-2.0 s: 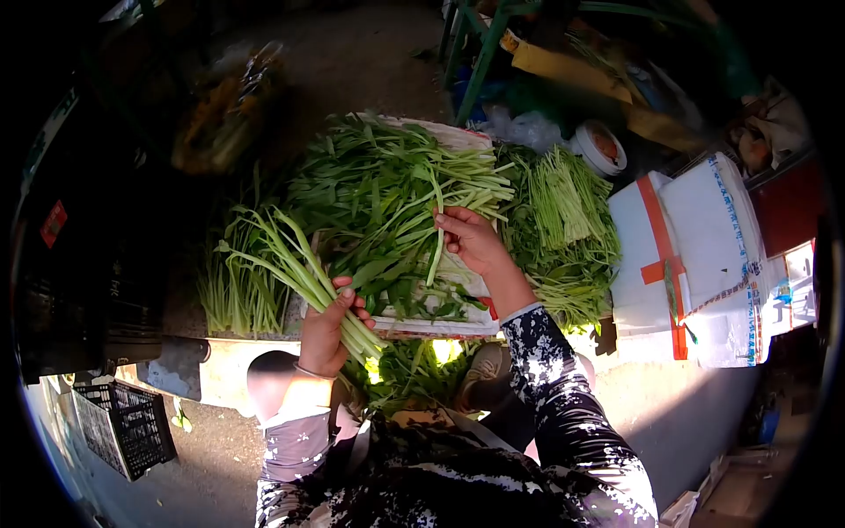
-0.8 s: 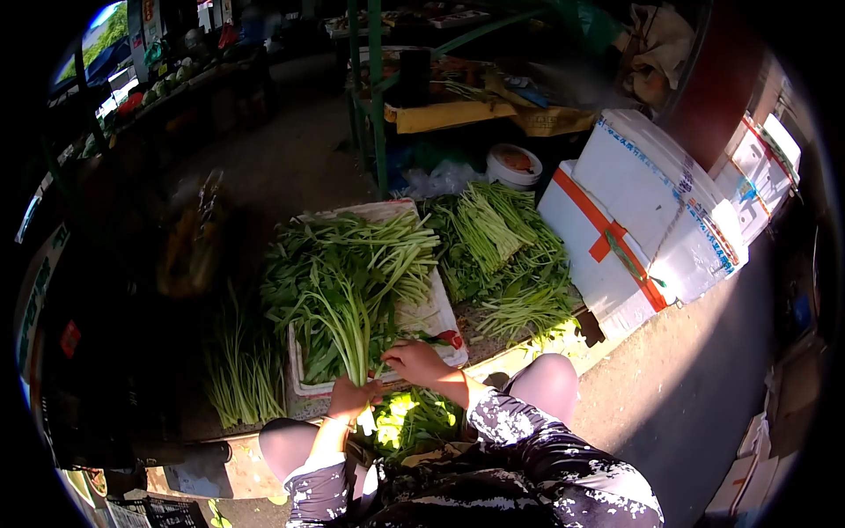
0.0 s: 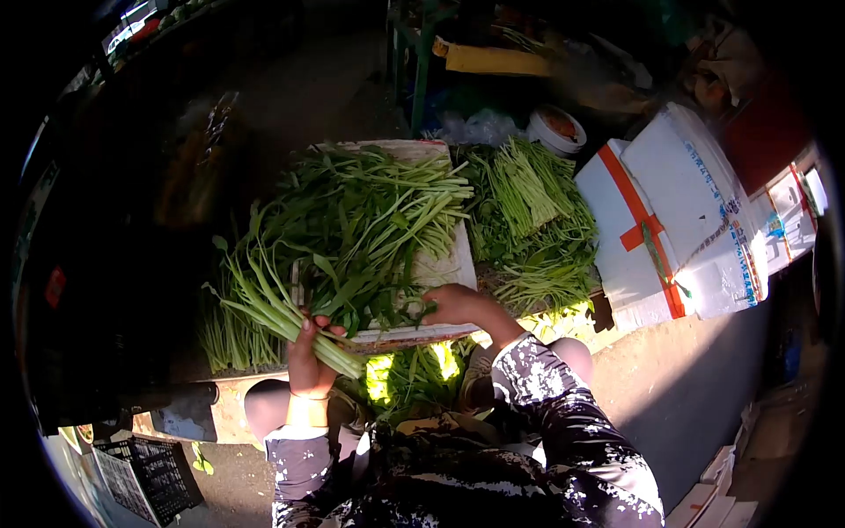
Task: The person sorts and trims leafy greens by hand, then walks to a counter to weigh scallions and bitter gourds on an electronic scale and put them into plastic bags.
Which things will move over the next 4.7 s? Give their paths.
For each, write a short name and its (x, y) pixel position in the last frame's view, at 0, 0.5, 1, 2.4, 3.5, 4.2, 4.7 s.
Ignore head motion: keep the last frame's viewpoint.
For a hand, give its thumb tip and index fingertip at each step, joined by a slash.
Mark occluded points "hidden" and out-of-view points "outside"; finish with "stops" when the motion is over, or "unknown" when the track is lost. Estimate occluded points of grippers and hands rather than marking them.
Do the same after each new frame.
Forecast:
bunch of water spinach stalks: (281, 314) (266, 310) (313, 303) (304, 301) (320, 315) (345, 314) (349, 306)
handful of leafy water spinach: hidden hidden hidden (396, 236) (401, 281) (415, 292) (415, 292)
left hand: (307, 322)/(308, 311) (297, 313)/(294, 309) (354, 314)/(352, 309) (342, 318)/(338, 308) (352, 321)/(351, 311) (384, 336)/(379, 330) (390, 346)/(385, 338)
right hand: (425, 320)/(426, 301) (407, 209)/(395, 203) (412, 297)/(419, 287) (447, 238)/(446, 215) (418, 322)/(429, 314) (397, 346)/(396, 346) (409, 341)/(399, 343)

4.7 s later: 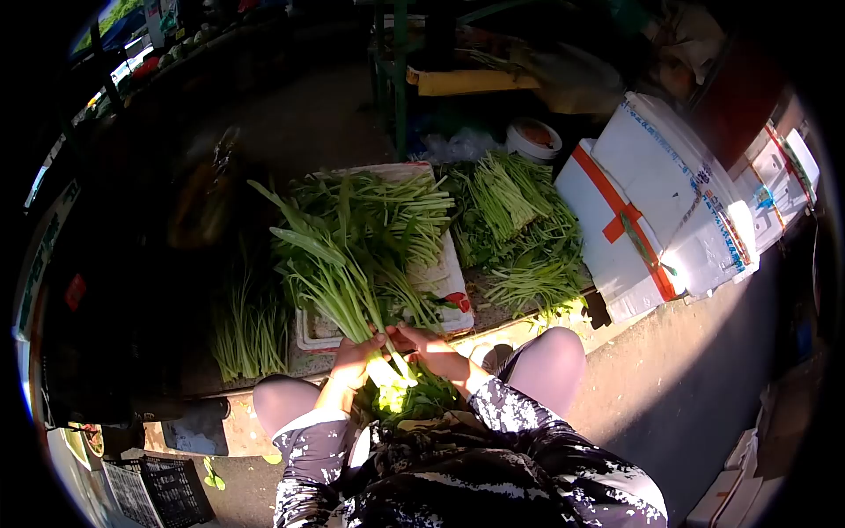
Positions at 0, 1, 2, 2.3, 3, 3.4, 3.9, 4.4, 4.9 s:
bunch of water spinach stalks: (343, 301) (348, 309) (361, 334) (348, 320) (372, 276) (394, 279) (415, 277) (403, 289) (363, 279)
red-handled scissors: (454, 302) (454, 302) (454, 302) (455, 282) (465, 328) (451, 314) (479, 329) (482, 325) (440, 376)
left hand: (381, 335)/(376, 328) (388, 337)/(382, 332) (389, 349)/(393, 333) (379, 327)/(375, 319) (392, 255)/(390, 255) (419, 261)/(417, 263) (436, 256)/(435, 256) (458, 285)/(447, 276) (405, 271)/(395, 263)
right hand: (399, 332)/(391, 336) (386, 319)/(388, 315) (402, 372)/(398, 360) (444, 294)/(445, 284) (463, 333)/(456, 318) (455, 317)/(451, 297) (480, 330)/(489, 299) (495, 317)/(481, 325) (443, 354)/(435, 354)

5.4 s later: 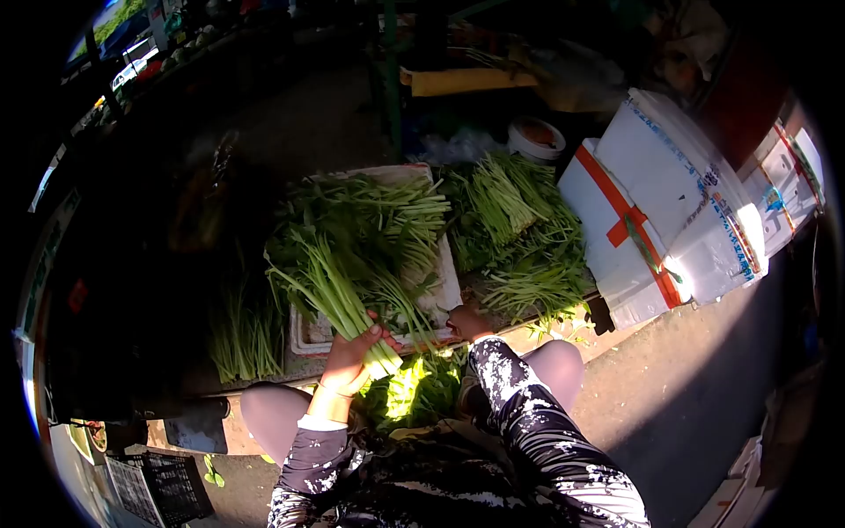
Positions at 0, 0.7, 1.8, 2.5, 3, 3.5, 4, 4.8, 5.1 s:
bunch of water spinach stalks: (341, 304) (393, 364) (236, 324) (237, 325) (237, 325) (237, 325) (237, 325) hidden hidden
left hand: (376, 327)/(374, 314) (397, 416)/(408, 396) (241, 343)/(232, 340) (287, 395)/(275, 374) (277, 352)/(275, 344) (280, 383)/(270, 378) (182, 389)/(185, 389) (160, 108)/(160, 108) (180, 75)/(182, 77)
right hand: (451, 324)/(458, 329) (386, 348)/(377, 341) (483, 340)/(487, 326) (491, 348)/(494, 340) (491, 324)/(495, 323) (445, 346)/(457, 342) (270, 98)/(287, 107) (250, 71)/(264, 81) (290, 27)/(297, 33)

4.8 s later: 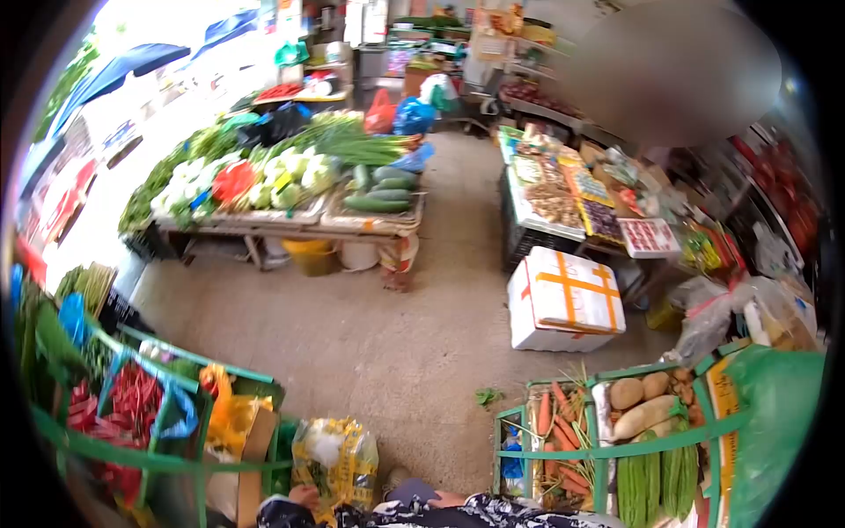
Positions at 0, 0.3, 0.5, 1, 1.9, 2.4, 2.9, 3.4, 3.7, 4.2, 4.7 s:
clear plastic bag: hidden hidden hidden hidden hidden hidden hidden (438, 85) (438, 85) (443, 88) (440, 56)
left hand: (312, 490)/(314, 493) (319, 428)/(322, 431) (340, 372)/(342, 377) (439, 217)/(439, 220) (448, 124)/(445, 127) (468, 90)/(467, 92) (448, 84)/(448, 86) (442, 82)/(444, 91) (441, 85)/(442, 89) (448, 89)/(449, 90) (438, 52)/(436, 52)
right hand: (426, 503)/(433, 491) (473, 439)/(476, 441) (482, 364)/(482, 368) (516, 316)/(517, 321) (492, 132)/(492, 134) (508, 146)/(508, 146) (478, 85)/(478, 86) (473, 91)/(473, 93) (450, 74)/(450, 76) (433, 64)/(436, 67) (435, 59)/(438, 61)

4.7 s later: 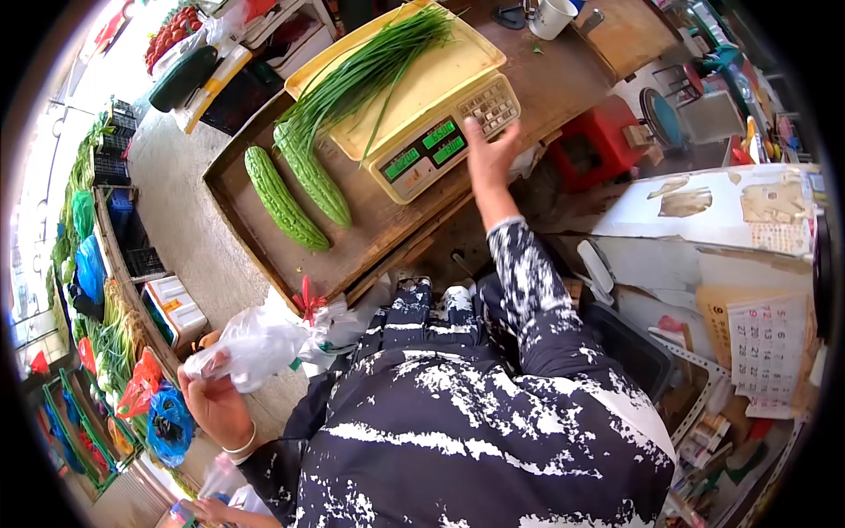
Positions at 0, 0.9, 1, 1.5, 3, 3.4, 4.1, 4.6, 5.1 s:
bunch of thin scallions: (367, 71) (367, 71) (354, 80) (355, 39) (328, 275) (338, 259) (329, 273) (351, 247) (304, 169)
bitter gourd: (313, 176) (313, 176) (313, 176) (313, 176) (332, 149) (328, 84) (428, 38) stops
bitter gourd: (283, 202) (283, 202) (283, 202) (283, 202) (283, 202) (283, 202) (292, 174) (376, 62) (397, 70)
clear plastic bag: (253, 346) (356, 260) (356, 255) (348, 266) (316, 283) (326, 261) (315, 282) (349, 236) (289, 157)
left hand: (202, 374)/(197, 356) (285, 303)/(290, 294) (301, 314)/(311, 303) (347, 310)/(351, 307) (251, 301)/(258, 296) (273, 296)/(263, 272) (279, 334)/(256, 302) (233, 309)/(213, 259) (125, 206)/(109, 180)
right hand: (464, 124)/(507, 124) (427, 86)/(383, 42) (410, 61)/(353, 40) (390, 41)/(389, 38) (314, 157)/(323, 120) (360, 109)/(349, 59) (285, 199)/(290, 144) (389, 81)/(368, 44) (529, 115)/(540, 112)

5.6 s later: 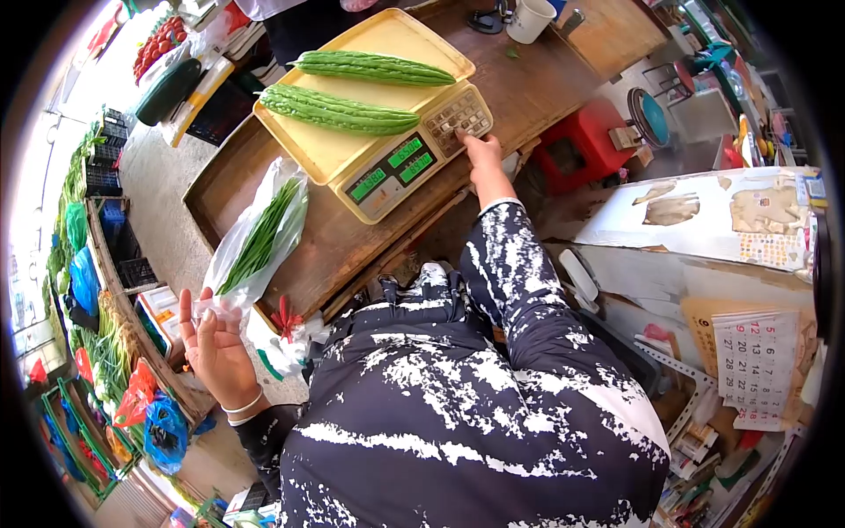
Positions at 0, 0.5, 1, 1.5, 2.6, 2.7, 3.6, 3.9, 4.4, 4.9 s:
bunch of thin scallions: (261, 235) (257, 246) (248, 284) (227, 299) (222, 285) (204, 288) (222, 311) (229, 310) (233, 310) (231, 319)
bitter gourd: (375, 67) (375, 67) (375, 67) (375, 67) (375, 67) (375, 67) (375, 67) (357, 63) (223, 151) (247, 253)
bitter gourd: (338, 112) (338, 112) (338, 112) (338, 112) (312, 106) (314, 106) (248, 258) (208, 297) (211, 297) (225, 309)
clear plastic bag: (259, 243) (252, 259) (249, 287) (225, 301) (204, 271) (186, 274) (201, 296) (195, 297) (198, 307) (212, 299)
left hand: (206, 317)/(187, 290) (219, 333)/(201, 312) (216, 368)/(190, 346) (210, 404)/(193, 389) (154, 312)/(138, 275) (149, 316)/(131, 280) (156, 340)/(134, 312) (161, 345)/(144, 314) (167, 346)/(149, 315) (168, 350)/(141, 319)
right hand: (458, 128)/(471, 131) (456, 150)/(471, 148) (262, 270)/(273, 261) (243, 211)/(246, 202) (349, 139)/(345, 90) (346, 135)/(341, 92) (283, 246)/(258, 224) (358, 81)/(357, 40) (213, 252)/(198, 220) (274, 252)/(262, 225)

